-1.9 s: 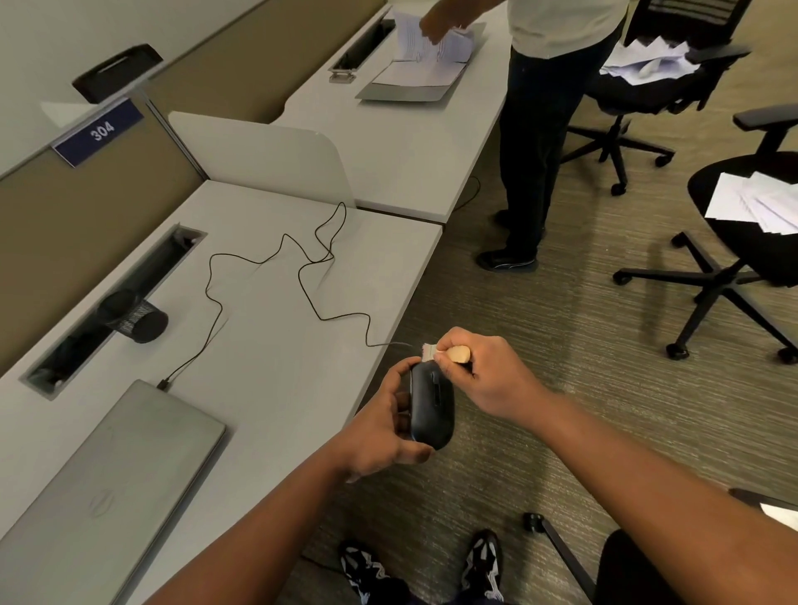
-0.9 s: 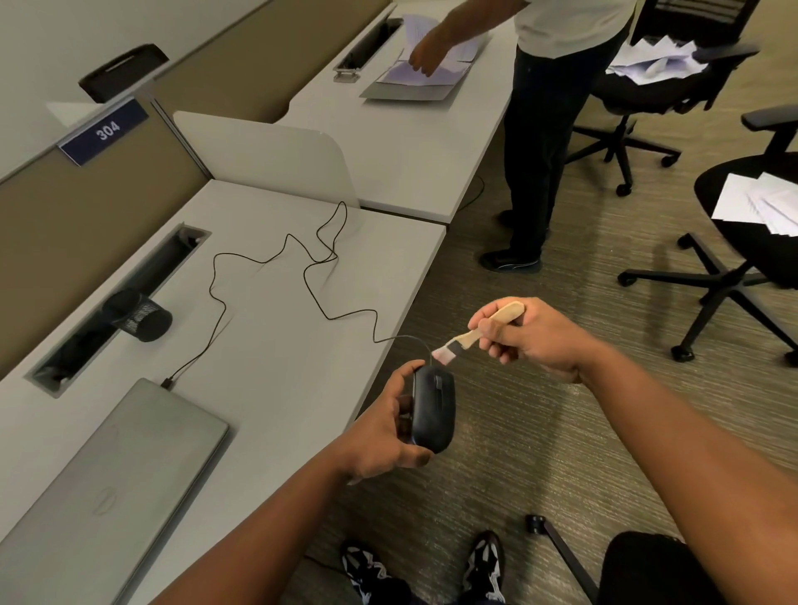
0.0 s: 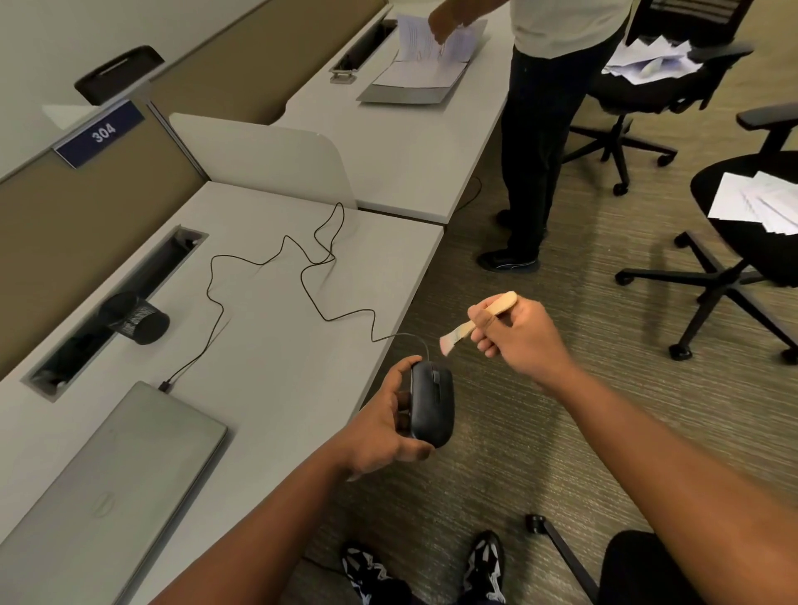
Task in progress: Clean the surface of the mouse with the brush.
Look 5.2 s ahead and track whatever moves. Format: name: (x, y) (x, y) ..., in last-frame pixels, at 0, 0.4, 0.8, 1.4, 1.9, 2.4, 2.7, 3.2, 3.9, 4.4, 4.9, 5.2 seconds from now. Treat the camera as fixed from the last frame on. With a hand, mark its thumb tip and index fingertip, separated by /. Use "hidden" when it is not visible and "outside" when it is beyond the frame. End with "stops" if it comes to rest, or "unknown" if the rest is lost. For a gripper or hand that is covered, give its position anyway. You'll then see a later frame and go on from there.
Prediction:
small wooden-handled brush: (478, 323) (466, 339) (474, 327) (464, 343) (463, 352) (451, 358) (464, 338) (449, 369) (468, 347) (453, 365) (455, 353) (477, 352)
right hand: (471, 307)/(472, 314) (459, 323)/(458, 329) (465, 316)/(466, 323) (454, 331)/(458, 336) (449, 333)/(454, 341) (436, 357)/(444, 358) (450, 328)/(454, 337) (431, 366)/(442, 370) (454, 332)/(458, 340) (436, 363)/(446, 366) (446, 356)/(446, 345) (470, 326)/(472, 340)

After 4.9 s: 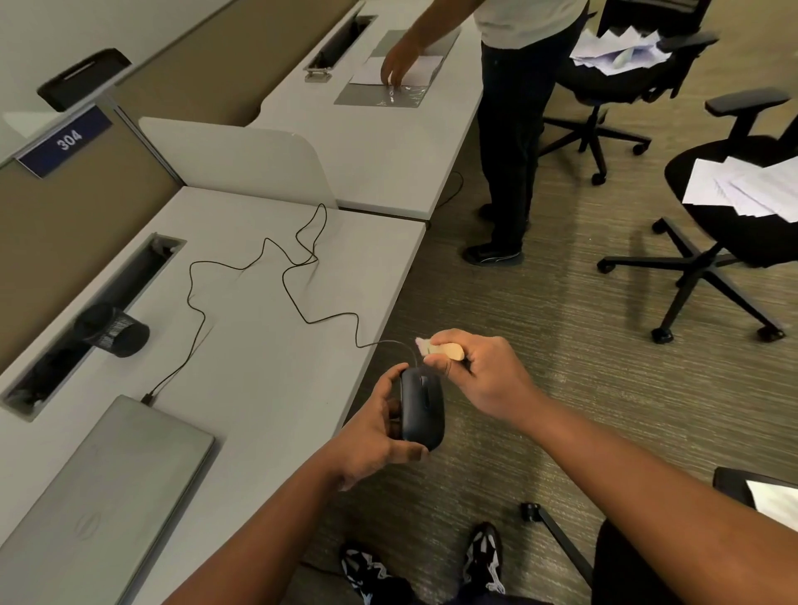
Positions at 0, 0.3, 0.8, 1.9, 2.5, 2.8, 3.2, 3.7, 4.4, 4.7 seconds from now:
black wired mouse: (423, 408) (418, 406) (422, 408) (414, 390) (415, 391) (413, 392) (412, 389) (417, 392) (416, 386) (410, 380)
small wooden-handled brush: (440, 349) (461, 347) (449, 351) (475, 337) (465, 338) (455, 355) (463, 330) (471, 334) (462, 327) (462, 321)
left hand: (426, 459)/(410, 366) (423, 457)/(411, 365) (426, 460)/(412, 372) (424, 444)/(401, 357) (425, 444)/(403, 359) (424, 442)/(401, 360) (423, 442)/(401, 354) (426, 445)/(405, 354) (427, 439)/(404, 351) (423, 433)/(397, 347)
right hand: (431, 352)/(431, 342) (453, 321)/(456, 335) (438, 342)/(442, 348) (481, 325)/(472, 332) (465, 327)/(458, 332) (453, 345)/(448, 353) (467, 319)/(455, 327) (479, 318)/(466, 330) (470, 317)/(458, 325) (466, 320)/(457, 317)

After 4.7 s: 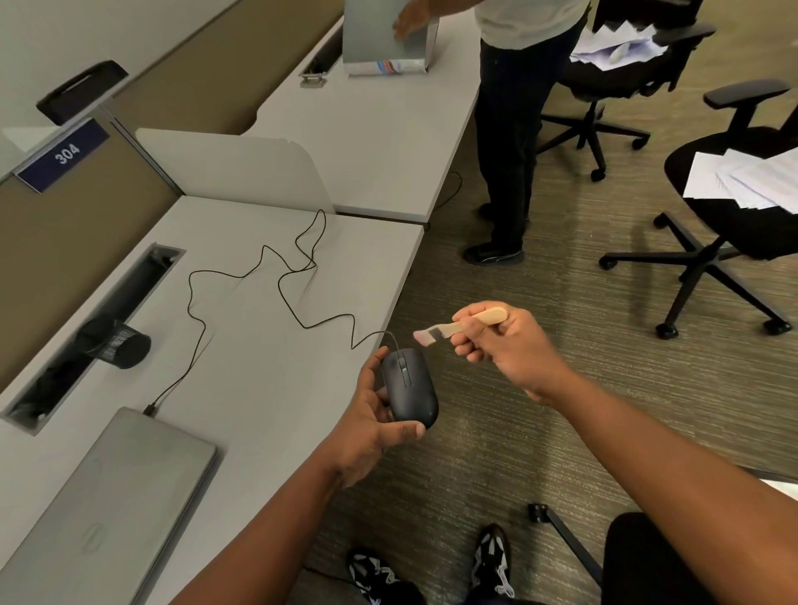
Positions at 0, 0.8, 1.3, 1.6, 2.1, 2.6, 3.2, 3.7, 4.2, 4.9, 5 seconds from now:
black wired mouse: (410, 387) (399, 378) (394, 373) (398, 373) (405, 376) (407, 381) (408, 391) (407, 390) (402, 385) (390, 377) (389, 376)
small wooden-handled brush: (460, 326) (461, 333) (466, 361) (462, 344) (458, 353) (459, 362) (460, 365) (447, 343) (463, 339) (449, 383) (455, 385)
left hand: (424, 440)/(396, 353) (410, 409)/(388, 347) (410, 418)/(379, 342) (417, 423)/(387, 340) (426, 431)/(394, 341) (428, 433)/(395, 344) (427, 447)/(398, 350) (432, 441)/(398, 356) (431, 433)/(391, 350) (418, 422)/(376, 345) (419, 421)/(377, 344)
right hand: (464, 324)/(456, 321) (464, 331)/(454, 331) (466, 357)/(457, 361) (462, 351)/(452, 347) (454, 362)/(448, 359) (459, 371)/(442, 366) (462, 376)/(443, 366) (450, 348)/(437, 342) (468, 342)/(453, 337) (453, 389)/(438, 391) (460, 387)/(443, 389)

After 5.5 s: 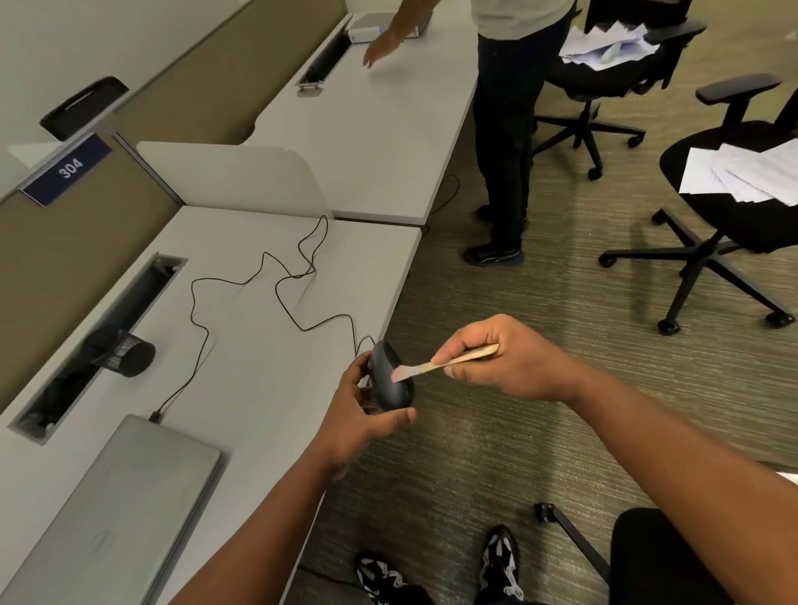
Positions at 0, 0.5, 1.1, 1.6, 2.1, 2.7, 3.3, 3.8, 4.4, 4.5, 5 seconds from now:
black wired mouse: (390, 377) (391, 377) (404, 384) (396, 380) (408, 391) (413, 395) (416, 409) (421, 414) (429, 411) stops
small wooden-handled brush: (445, 362) (457, 347) (441, 333) (465, 379) (446, 343) (442, 336) (459, 353) (446, 355) (452, 334) (459, 330) (447, 336)
left hand: (416, 417)/(379, 350) (417, 418)/(382, 353) (427, 434)/(392, 355) (426, 431)/(386, 350) (430, 441)/(397, 350) (431, 448)/(408, 355) (431, 461)/(407, 365) (434, 466)/(412, 368) (438, 465)/(396, 343) (438, 466)/(396, 343) (437, 465)/(390, 340)
right hand: (450, 372)/(437, 368) (454, 350)/(447, 346) (440, 332)/(430, 334) (461, 368)/(451, 374) (449, 351)/(440, 349) (443, 345)/(435, 338) (459, 360)/(448, 361) (441, 340)/(439, 350) (451, 317)/(446, 325) (456, 314)/(452, 324) (442, 324)/(438, 334)

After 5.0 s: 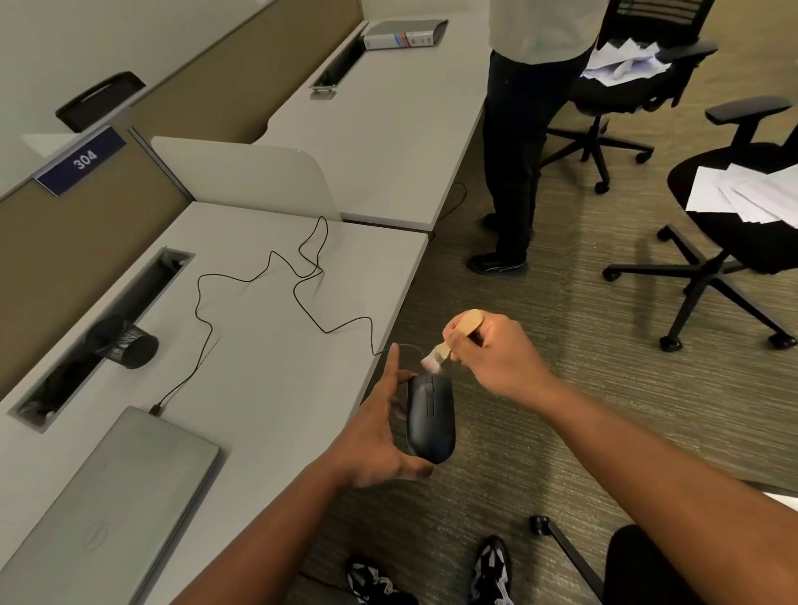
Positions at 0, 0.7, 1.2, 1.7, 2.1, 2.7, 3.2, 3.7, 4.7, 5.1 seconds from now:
black wired mouse: (431, 418) (426, 413) (431, 417) (435, 415) (438, 410) (423, 399) (419, 400) (417, 395) stops
small wooden-handled brush: (453, 342) (441, 352) (439, 364) (443, 354) (449, 346) (439, 390) (433, 382) (441, 398) (459, 360) (450, 345)
left hand: (437, 471)/(395, 344) (437, 464)/(390, 340) (439, 465)/(387, 337) (444, 464)/(389, 333) (446, 463)/(391, 331) (437, 447)/(382, 327) (433, 448)/(383, 331) (436, 443)/(393, 335) (434, 431)/(367, 323) (427, 437)/(364, 330)
right hand: (448, 330)/(443, 340) (437, 343)/(433, 351) (438, 353)/(432, 360) (430, 341)/(440, 354) (434, 333)/(450, 350) (428, 382)/(438, 389) (424, 383)/(427, 386) (431, 399)/(435, 403) (453, 345)/(451, 355) (445, 352)/(436, 350)

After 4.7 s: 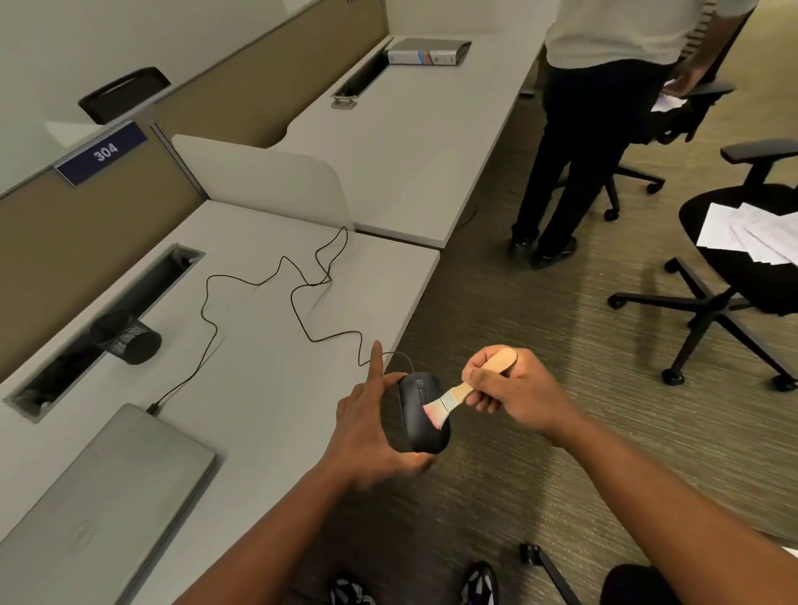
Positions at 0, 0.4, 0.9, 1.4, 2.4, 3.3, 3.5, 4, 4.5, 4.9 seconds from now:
black wired mouse: (424, 412) (423, 414) (409, 402) (413, 405) (418, 412) (405, 403) (403, 409) (413, 413) (404, 401) (408, 413)
small wooden-handled brush: (470, 387) (462, 371) (477, 393) (483, 361) (476, 356) (467, 400) (472, 380) (445, 391) (441, 396) (447, 404)
left hand: (440, 458)/(379, 341) (432, 463)/(375, 347) (430, 451)/(367, 348) (425, 449)/(380, 362) (428, 458)/(393, 373) (427, 444)/(383, 368) (423, 446)/(377, 370) (429, 453)/(360, 349) (427, 436)/(352, 344) (432, 463)/(369, 353)
right hand: (465, 371)/(463, 381) (457, 378)/(448, 375) (474, 394)/(465, 394) (484, 356)/(473, 356) (470, 352)/(465, 355) (466, 389)/(456, 391) (466, 372)/(460, 377) (440, 397)/(423, 380) (437, 409)/(420, 387) (439, 414)/(425, 395)

